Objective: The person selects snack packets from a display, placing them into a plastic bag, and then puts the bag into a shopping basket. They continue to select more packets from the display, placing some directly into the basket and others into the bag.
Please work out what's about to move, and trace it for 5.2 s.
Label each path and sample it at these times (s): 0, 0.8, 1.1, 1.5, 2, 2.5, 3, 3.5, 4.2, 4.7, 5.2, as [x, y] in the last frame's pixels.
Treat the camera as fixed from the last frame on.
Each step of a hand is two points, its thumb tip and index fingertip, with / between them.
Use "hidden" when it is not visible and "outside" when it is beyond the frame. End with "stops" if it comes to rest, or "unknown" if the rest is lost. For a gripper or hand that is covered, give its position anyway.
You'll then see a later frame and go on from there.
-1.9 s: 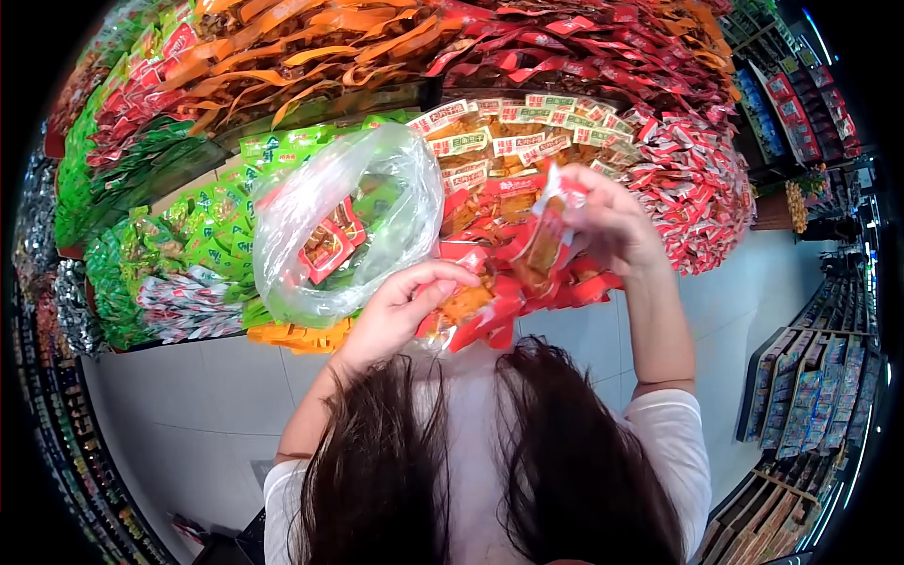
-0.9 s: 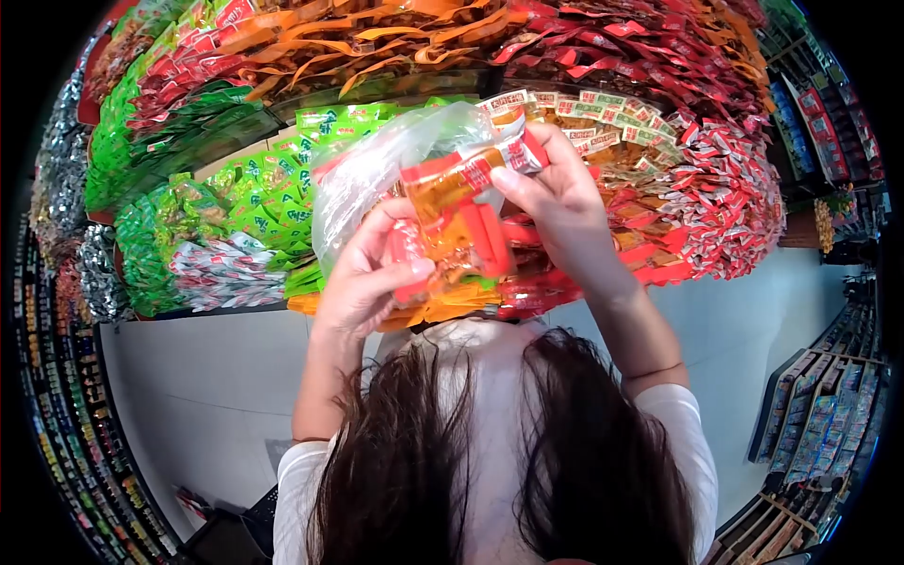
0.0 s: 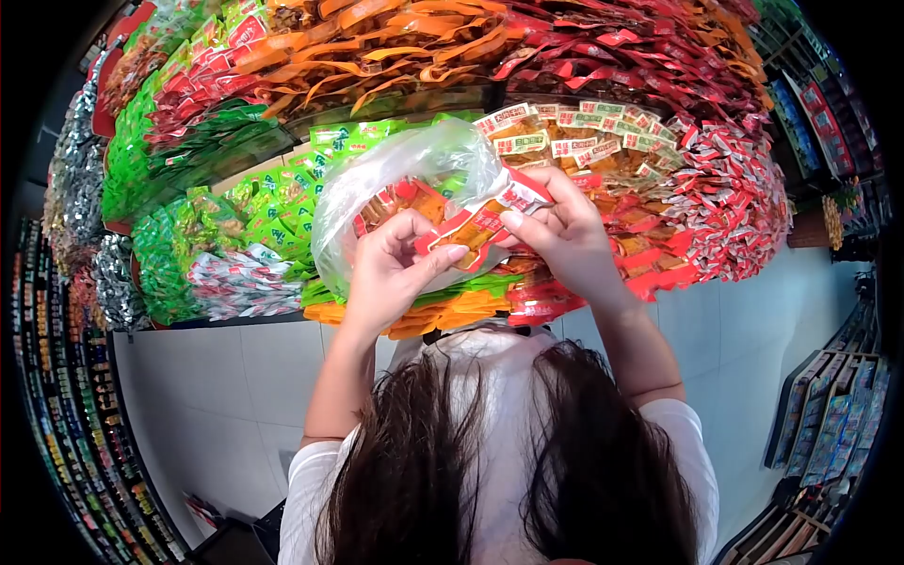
clear plastic bag: [403, 184] [403, 184] [403, 184] [403, 184] [403, 184] [403, 184] [403, 184] [403, 184] [392, 207] [404, 203] [404, 203]
red and white snack packet: [483, 222] [545, 240] [740, 176] [739, 150] [719, 155] [709, 161] hidden hidden hidden hidden hidden
red-edged tofu snack packet: [407, 206] [407, 206] [407, 206] [407, 206] [407, 206] [407, 206] [407, 206] [407, 206] [407, 206] [434, 192] [415, 219]
red-edged tofu snack packet: hidden hidden hidden hidden hidden hidden hidden hidden hidden [391, 206] [363, 208]
left hand: [455, 249]/[441, 246] [508, 243]/[501, 237] [471, 257]/[469, 228] [445, 268]/[441, 244] [435, 280]/[431, 259] [431, 288]/[428, 266] [336, 286]/[326, 268] [338, 264]/[341, 244] [316, 226]/[343, 175] [380, 236]/[371, 186] [411, 257]/[403, 216]
right hand: [505, 214]/[501, 186] [571, 258]/[573, 237] [765, 196]/[755, 170] [756, 165]/[748, 155] [734, 171]/[725, 157] [720, 172]/[710, 158] [717, 170]/[716, 158] [700, 141]/[695, 110] [447, 210]/[419, 179] [441, 179]/[432, 169] [435, 195]/[424, 182]

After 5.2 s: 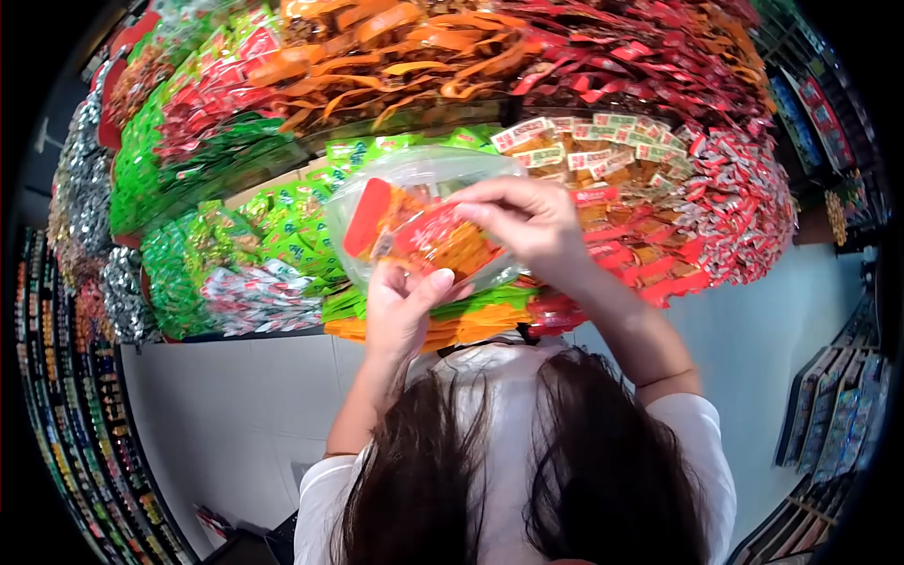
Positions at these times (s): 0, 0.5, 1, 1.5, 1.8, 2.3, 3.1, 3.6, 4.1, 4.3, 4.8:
red-edged tofu snack packet: [449, 237] [533, 309] [683, 262] [668, 240] [663, 239] [673, 236] hidden hidden hidden hidden hidden
red-edged tofu snack packet: [393, 226] [480, 284] [486, 280] [470, 281] [473, 283] [484, 281] [534, 293] [558, 298] [651, 218] [633, 226] [640, 224]
left hand: [444, 275]/[432, 233] [511, 313]/[508, 296] [499, 294]/[509, 284] [480, 304]/[477, 282] [486, 305]/[479, 277] [490, 303]/[484, 283] [495, 304]/[533, 287] [538, 315]/[534, 289] [512, 318]/[512, 309] [500, 326]/[503, 316] [504, 335]/[505, 325]
right hand: [468, 214]/[456, 201] [534, 329]/[537, 300] [704, 270]/[707, 256] [694, 243]/[690, 231] [685, 241]/[681, 231] [699, 236]/[694, 220] [555, 309]/[545, 287] [578, 311]/[572, 288] [672, 212]/[661, 198] [644, 226]/[637, 213] [662, 242]/[643, 207]

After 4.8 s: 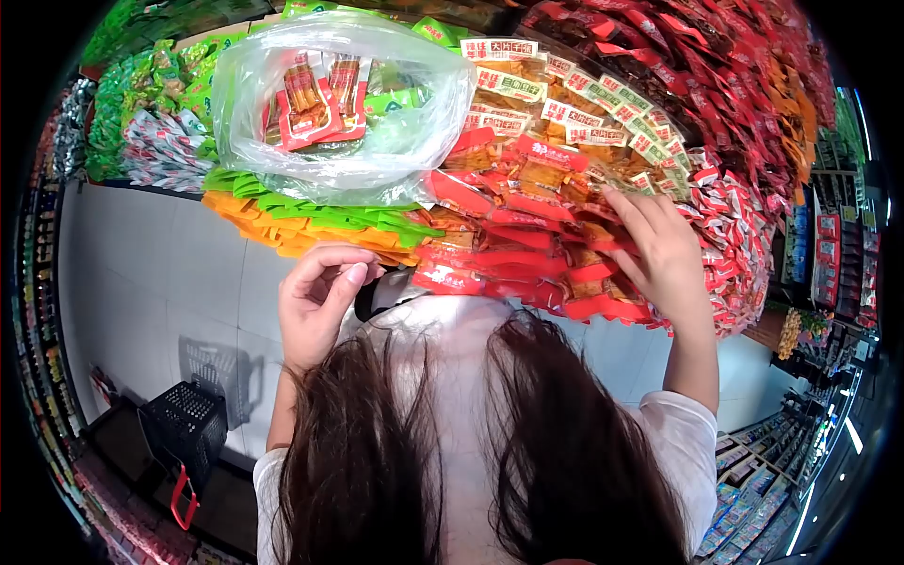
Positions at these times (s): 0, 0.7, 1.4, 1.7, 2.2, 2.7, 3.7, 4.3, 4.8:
clear plastic bag: [340, 107] [340, 107] [340, 107] [340, 107] [340, 107] [340, 107] [332, 97] [347, 91] [344, 88]
red and white snack packet: [304, 96] [304, 96] [304, 96] [304, 96] [304, 96] [304, 96] [288, 114] [318, 118] [332, 119]
left hand: [360, 271]/[367, 258] [394, 273]/[396, 256] [581, 289]/[609, 266] [571, 275]/[595, 249] [462, 233]/[490, 205] [275, 113]/[289, 83] [258, 102]/[289, 73] [305, 98]/[341, 81] [307, 100]/[341, 83]
right hand: [616, 250]/[612, 196] [608, 214]/[619, 198] [608, 217]/[602, 183] [628, 223]/[638, 175] [613, 247]/[611, 192] [297, 110]/[279, 86] [305, 104]/[354, 62] [344, 92]/[373, 55] [321, 180]/[330, 156]

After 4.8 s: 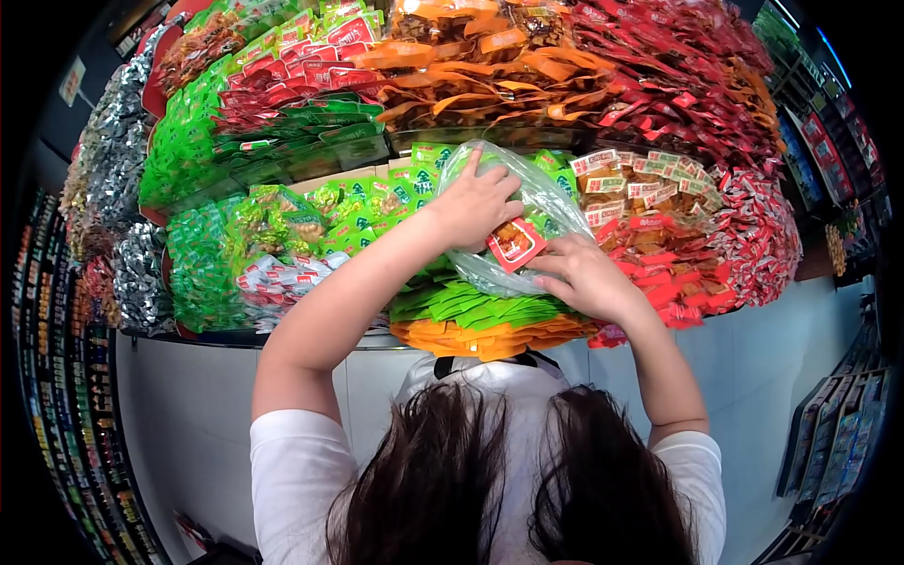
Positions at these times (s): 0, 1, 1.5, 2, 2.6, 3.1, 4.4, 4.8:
red and white snack packet: [514, 240] [501, 177] [405, 118] [594, 198] [765, 190] [774, 191] [756, 197] hidden
red and white snack packet: hidden [488, 168] [390, 126] [558, 225] [592, 269] [594, 259] [598, 279] [603, 281]
red and white snack packet: hidden [477, 161] [365, 122] [532, 222] [567, 251] [568, 246] [560, 271] [564, 269]
left hand: [484, 229]/[508, 212] [505, 203]/[506, 173] [383, 86]/[404, 96] [587, 209]/[582, 200] [592, 266]/[609, 256] [604, 268]/[611, 253] [604, 294]/[591, 272] [606, 290]/[594, 270]
right hand: [541, 283]/[534, 266] [550, 278]/[542, 259] [576, 264]/[565, 246] [607, 237]/[604, 211] [772, 205]/[776, 197] [782, 205]/[776, 188] [759, 204]/[756, 197] [752, 204]/[748, 199]

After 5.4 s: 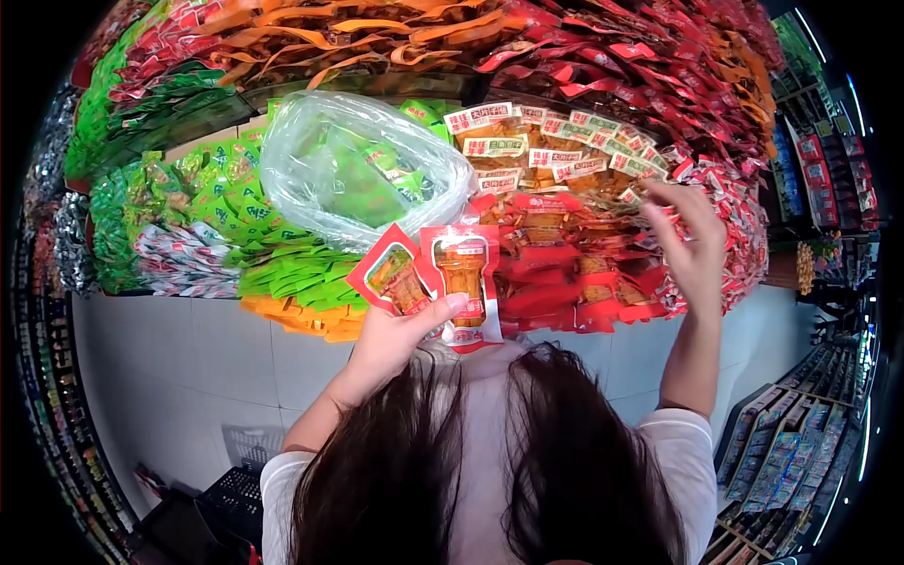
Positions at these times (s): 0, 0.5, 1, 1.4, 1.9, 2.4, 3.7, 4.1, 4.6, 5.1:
red and white snack packet: [462, 282] [500, 289] [627, 255] [767, 207] [744, 179] [728, 184] hidden hidden hidden hidden
red and white snack packet: [398, 278] [426, 300] [472, 278] [418, 283] [413, 287] [423, 286] [437, 277] [463, 280] [517, 286] [745, 265]
left hand: [456, 298]/[450, 267] [485, 321]/[474, 289] [512, 298]/[517, 262] [444, 316]/[469, 263] [438, 315]/[450, 258] [451, 309]/[453, 253] [451, 301]/[440, 270] [469, 305]/[465, 264] [488, 318]/[482, 294] [513, 321]/[508, 252]
right hand: [649, 208]/[651, 184] [510, 295]/[511, 273] [643, 266]/[649, 245] [774, 221]/[780, 208] [746, 190]/[748, 174] [730, 196]/[731, 184] [727, 197]/[725, 187] [727, 175]/[728, 153] [535, 304]/[529, 270] [748, 276]/[758, 258]

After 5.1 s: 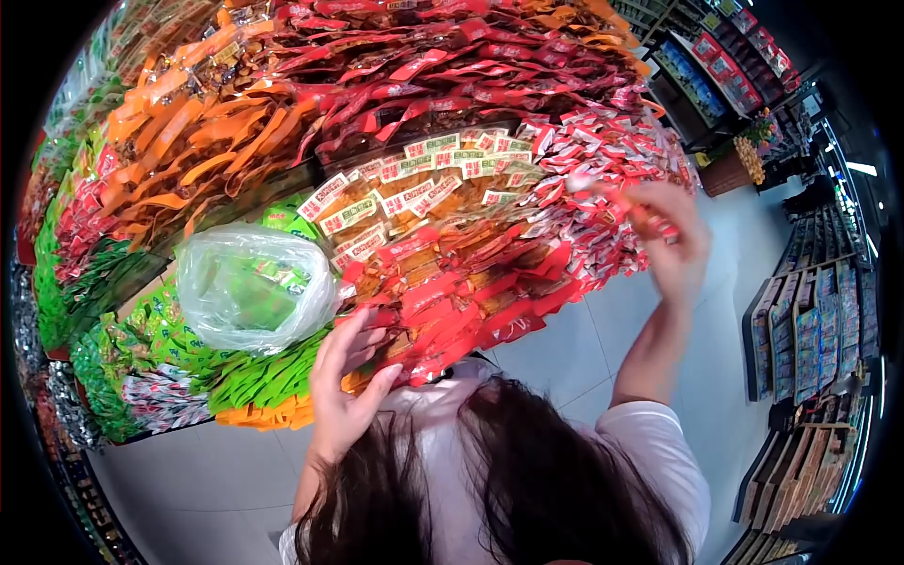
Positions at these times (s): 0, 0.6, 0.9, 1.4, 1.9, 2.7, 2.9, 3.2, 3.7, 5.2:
clear plastic bag: [257, 287] [257, 287] [257, 287] [257, 287] [257, 287] [261, 282] [249, 302] [209, 339] [322, 374] [637, 316]
red and white snack packet: [621, 206] [634, 162] [609, 161] [596, 162] hidden hidden hidden hidden hidden hidden
left hand: [396, 368]/[365, 313] [359, 379]/[347, 353] [358, 378]/[348, 355] [337, 381]/[327, 361] [311, 392]/[300, 372] [215, 327]/[169, 290] [212, 349]/[157, 297] [214, 367]/[201, 316] [425, 354]/[417, 311] [654, 300]/[663, 289]
right hand: [633, 216]/[632, 192] [643, 170]/[636, 154] [621, 168]/[610, 152] [618, 169]/[601, 147] [606, 169]/[603, 158] [328, 301]/[338, 231] [315, 298]/[310, 242] [293, 414]/[276, 422] [489, 484]/[505, 463] [566, 443]/[561, 442]

